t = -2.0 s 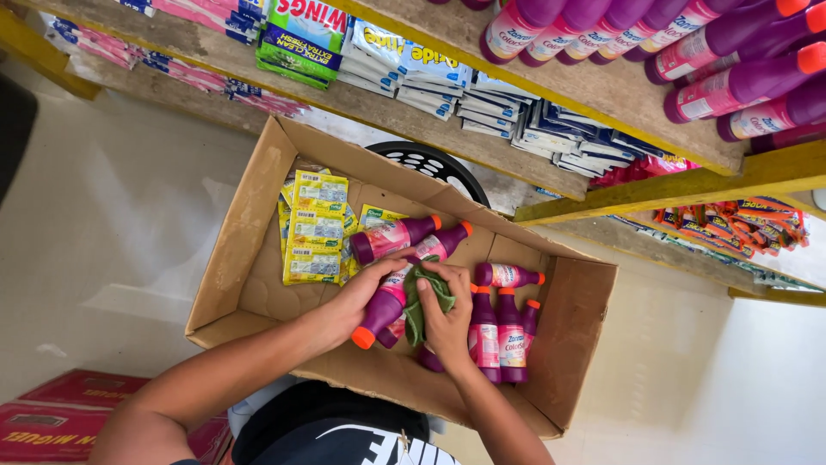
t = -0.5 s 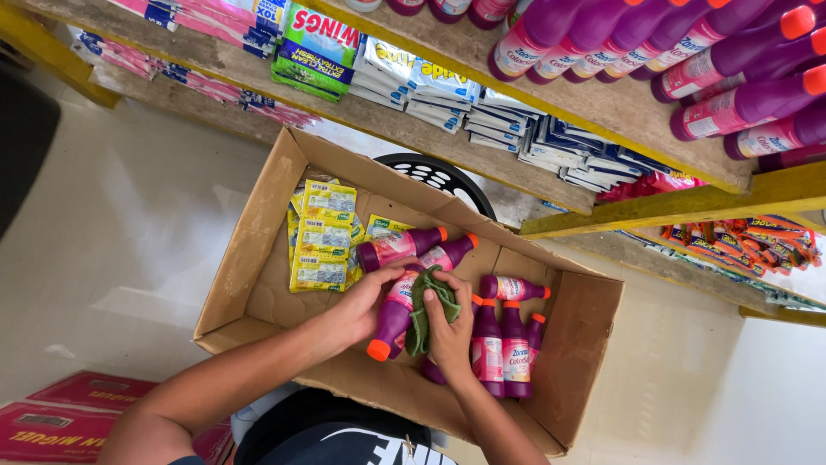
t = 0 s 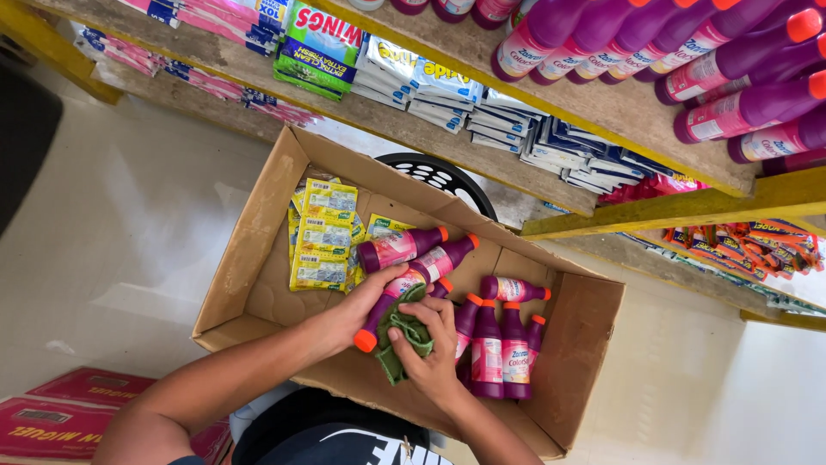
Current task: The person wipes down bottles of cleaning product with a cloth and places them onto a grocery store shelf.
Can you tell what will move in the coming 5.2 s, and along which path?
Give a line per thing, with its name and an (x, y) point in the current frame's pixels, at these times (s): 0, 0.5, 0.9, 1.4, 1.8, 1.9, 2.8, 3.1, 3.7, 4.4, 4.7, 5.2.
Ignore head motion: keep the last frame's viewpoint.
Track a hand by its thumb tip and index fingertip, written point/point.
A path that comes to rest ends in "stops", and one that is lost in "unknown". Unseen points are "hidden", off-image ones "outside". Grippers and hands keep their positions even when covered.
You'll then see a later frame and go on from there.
purple bleach bottle with orange cap: (391, 305) (400, 308) (395, 303) (385, 314) (391, 309) (396, 309) (387, 306) (396, 316) (385, 308) (383, 302) (388, 313) (384, 326)
green cloth: (404, 336) (434, 308) (408, 332) (416, 319) (422, 318) (427, 315) (396, 332) (431, 307) (405, 319) (392, 326) (417, 302) (410, 311)
left hand: (403, 268)/(425, 283) (404, 262)/(416, 250) (408, 271)/(416, 275) (404, 274)/(411, 285) (399, 265)/(408, 274) (398, 256)/(406, 261) (396, 272)/(403, 259) (402, 281)/(415, 258) (401, 268)/(407, 262) (393, 268)/(402, 276) (399, 266)/(404, 284) (384, 260)/(407, 267)
right hand: (392, 332)/(400, 307) (431, 292)/(437, 275) (399, 328)/(404, 305) (411, 307)/(414, 292) (419, 300)/(416, 286) (426, 296)/(423, 280) (387, 326)/(387, 310) (427, 289)/(431, 276) (399, 315)/(404, 297) (380, 324)/(383, 305) (413, 292)/(414, 274) (401, 302)/(404, 284)

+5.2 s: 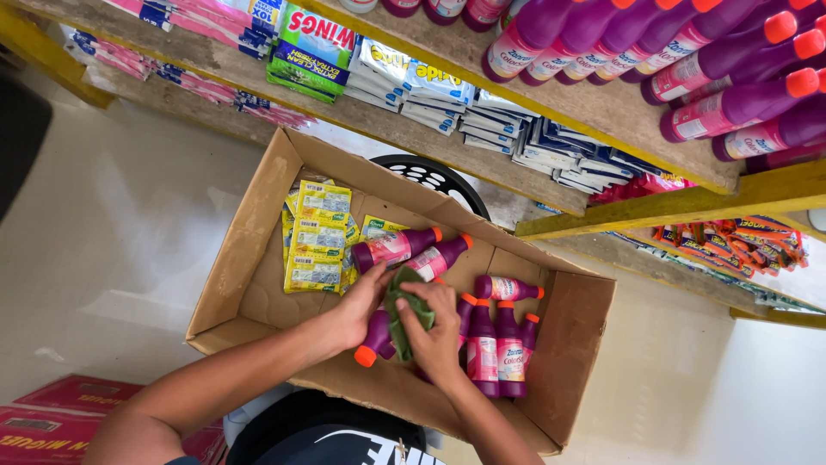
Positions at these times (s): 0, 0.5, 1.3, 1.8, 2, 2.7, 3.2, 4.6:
purple bleach bottle with orange cap: (381, 327) (405, 320) (401, 318) (405, 307) stops
green cloth: (407, 311) (442, 296) stops
left hand: (380, 260)/(403, 268) (424, 288)/(419, 296) (424, 287)/(422, 299) (417, 277)/(420, 303) (413, 275)/(415, 303) (414, 278)/(416, 308) (413, 275)/(414, 311) (418, 274)/(422, 307)
right hand: (398, 302)/(401, 284) (439, 281)/(444, 264) (435, 282)/(446, 266) (439, 283)/(442, 266) (436, 284)/(449, 267) (439, 285)/(446, 265) (442, 284)/(443, 265) (435, 290)/(447, 271)

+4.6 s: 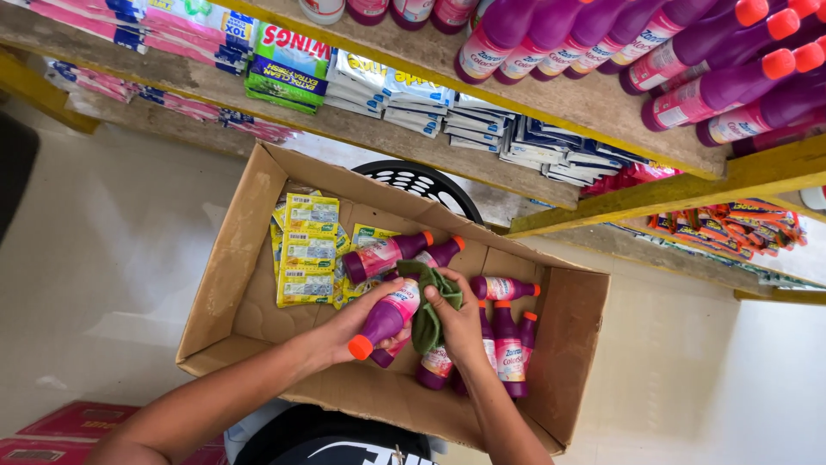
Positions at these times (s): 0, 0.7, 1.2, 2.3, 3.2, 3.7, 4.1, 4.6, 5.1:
purple bleach bottle with orange cap: (388, 314) (388, 312) (388, 312) (387, 310) (388, 312) (390, 304) (405, 295) (420, 295) (410, 296)
green cloth: (432, 301) (437, 297) (434, 298) (428, 300) (428, 297) (430, 298) (431, 306) (427, 320) (435, 314)
left hand: (404, 278)/(411, 310) (406, 272)/(410, 307) (403, 275)/(409, 309) (399, 274)/(406, 311) (399, 276)/(404, 306) (390, 266)/(405, 296) (380, 270)/(401, 260) (416, 315)/(414, 263) (425, 322)/(420, 274)
right hand: (424, 291)/(435, 272) (426, 290)/(443, 270) (428, 287)/(437, 268) (431, 281)/(429, 268) (423, 289)/(429, 268) (424, 285)/(427, 266) (431, 283)/(426, 269) (435, 280)/(424, 271) (446, 265)/(422, 269)

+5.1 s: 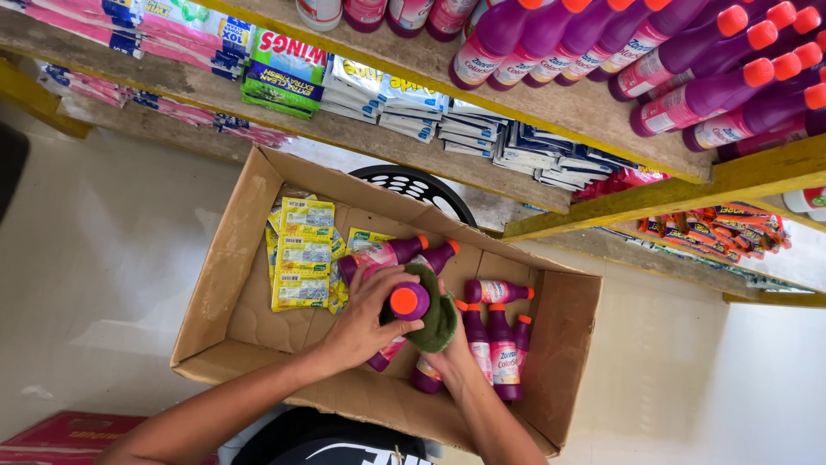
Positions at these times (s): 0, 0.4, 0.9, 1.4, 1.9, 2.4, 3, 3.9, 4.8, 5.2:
purple bleach bottle with orange cap: (408, 300) (400, 286) (403, 289) (408, 294) (395, 276) (414, 303) (412, 308) (408, 337) (422, 353) (413, 338)
green cloth: (432, 318) (432, 326) (431, 328) (428, 337) (419, 322) (467, 276) (455, 310) (458, 312) (466, 310) (447, 310)
left hand: (423, 325)/(417, 277) (417, 310)/(412, 273) (420, 314)/(412, 274) (425, 324)/(417, 282) (416, 301)/(410, 273) (420, 335)/(414, 296) (410, 335)/(407, 289) (414, 331)/(420, 338) (417, 348)/(438, 372) (419, 360)/(426, 337)
right hand: (443, 269)/(419, 273) (447, 266)/(424, 268) (472, 325)/(451, 321) (472, 286)/(452, 283) (461, 257)/(442, 256) (497, 267)/(487, 248) (447, 303)/(452, 275) (453, 298)/(451, 277) (464, 296)/(469, 279) (439, 294)/(443, 281)

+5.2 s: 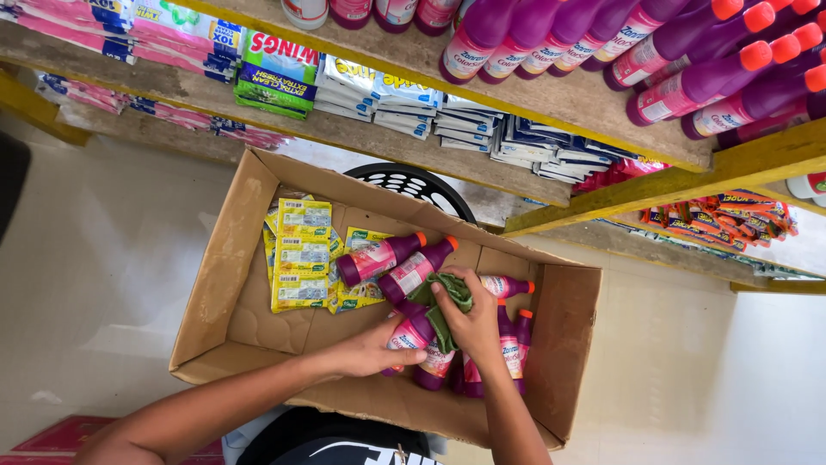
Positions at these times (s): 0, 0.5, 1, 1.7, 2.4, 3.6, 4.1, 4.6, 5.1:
purple bleach bottle with orange cap: (413, 335) (414, 361) (415, 343) (407, 375) (407, 348) (410, 353) (396, 283) (412, 279) (410, 281)
green cloth: (445, 305) (453, 316) (443, 309) (450, 326) (436, 303) (442, 304) (422, 302) (407, 309) (407, 309)
left hand: (419, 356)/(426, 333) (418, 376)/(433, 380) (423, 369)/(425, 353) (412, 377)/(446, 390) (422, 362)/(428, 344) (423, 367)/(432, 356) (415, 304)/(413, 286) (416, 317)/(398, 264) (413, 311)/(402, 262)
right hand: (437, 290)/(441, 276) (447, 303)/(451, 286) (438, 292)/(445, 279) (443, 309)/(446, 291) (431, 289)/(442, 275) (433, 290)/(450, 281) (416, 309)/(422, 277) (412, 301)/(427, 269) (418, 274)/(422, 256)

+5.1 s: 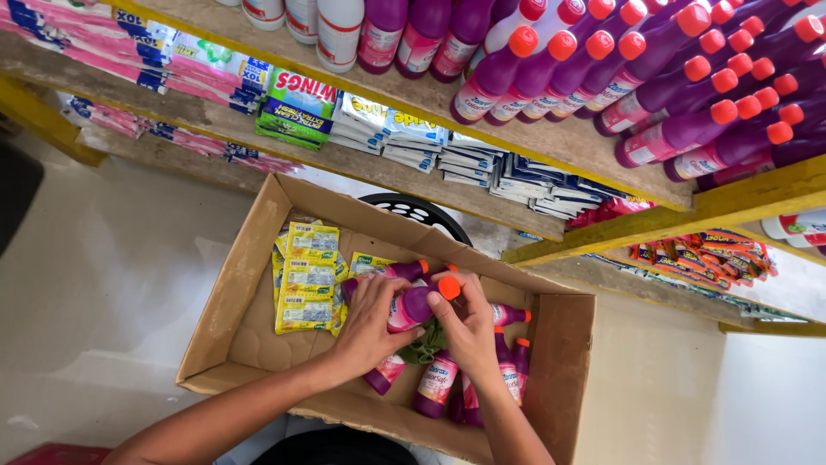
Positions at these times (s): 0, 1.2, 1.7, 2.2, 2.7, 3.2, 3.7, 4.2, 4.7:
purple bleach bottle with orange cap: (417, 305) (446, 147) (444, 77) (454, 72) (451, 64) (449, 68) (449, 68) hidden hidden
green cloth: (425, 342) (425, 342) (425, 342) (425, 342) (425, 342) (425, 342) (425, 342) (449, 323) (537, 292)
left hand: (422, 333)/(412, 285) (446, 179)/(436, 117) (452, 104)/(436, 47) (463, 99)/(443, 47) (466, 91)/(434, 50) (454, 99)/(430, 49) (421, 192)/(422, 164) (445, 282)/(447, 270) (483, 311)/(493, 286)
right hand: (428, 295)/(432, 279) (420, 178)/(456, 149) (430, 110)/(463, 96) (441, 108)/(461, 99) (443, 107)/(462, 98) (439, 122)/(451, 111) (428, 252)/(429, 243) (434, 320)/(433, 299) (519, 291)/(527, 274)

